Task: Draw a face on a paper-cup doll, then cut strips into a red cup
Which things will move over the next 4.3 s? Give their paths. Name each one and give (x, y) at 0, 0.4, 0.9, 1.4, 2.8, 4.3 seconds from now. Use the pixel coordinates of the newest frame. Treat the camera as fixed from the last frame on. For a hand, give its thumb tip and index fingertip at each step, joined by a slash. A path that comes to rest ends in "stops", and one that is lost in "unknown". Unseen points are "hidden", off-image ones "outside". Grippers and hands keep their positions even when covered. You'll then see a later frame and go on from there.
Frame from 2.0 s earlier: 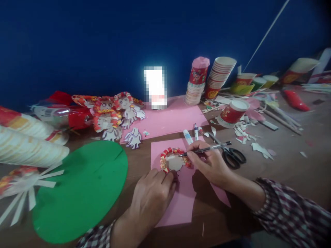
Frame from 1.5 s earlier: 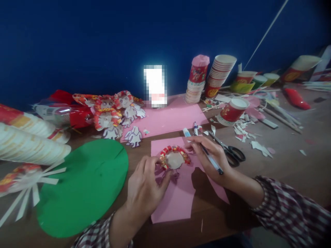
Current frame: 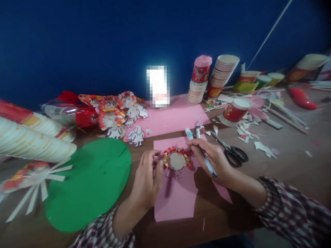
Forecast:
black pen: (206, 161) (206, 160) (206, 160) (206, 161) (205, 160) (198, 161)
left hand: (161, 163)/(161, 154) (162, 164)/(161, 155) (163, 164)/(163, 155) (179, 189)/(181, 185) (183, 187)/(183, 171) (183, 188)/(182, 178)
right hand: (194, 148)/(188, 147) (193, 148)/(188, 147) (193, 147)/(188, 147) (192, 149)/(187, 147) (192, 149)/(186, 147) (183, 161)/(182, 161)

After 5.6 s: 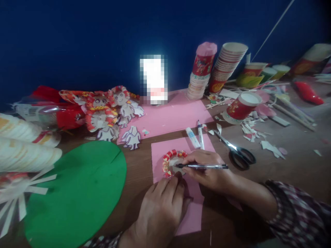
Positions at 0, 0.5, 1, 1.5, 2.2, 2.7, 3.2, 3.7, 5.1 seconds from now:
black pen: (202, 167) (202, 167) (202, 166) (202, 166) (210, 159) stops
right hand: (186, 167)/(185, 167) (186, 167)/(185, 167) (186, 167)/(185, 167) (186, 167)/(185, 166) (194, 159)/(193, 163) (193, 161)/(192, 164) stops

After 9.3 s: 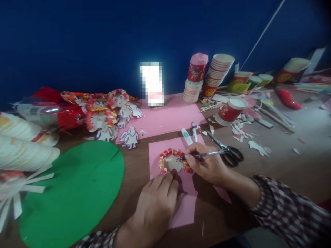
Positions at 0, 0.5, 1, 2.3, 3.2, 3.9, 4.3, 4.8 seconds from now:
black pen: (204, 155) (201, 155) (200, 155) (249, 160) (202, 155) stops
right hand: (188, 156)/(188, 159) (186, 156)/(186, 160) (186, 157)/(186, 160) (226, 152)/(218, 149) (186, 158)/(187, 159) stops

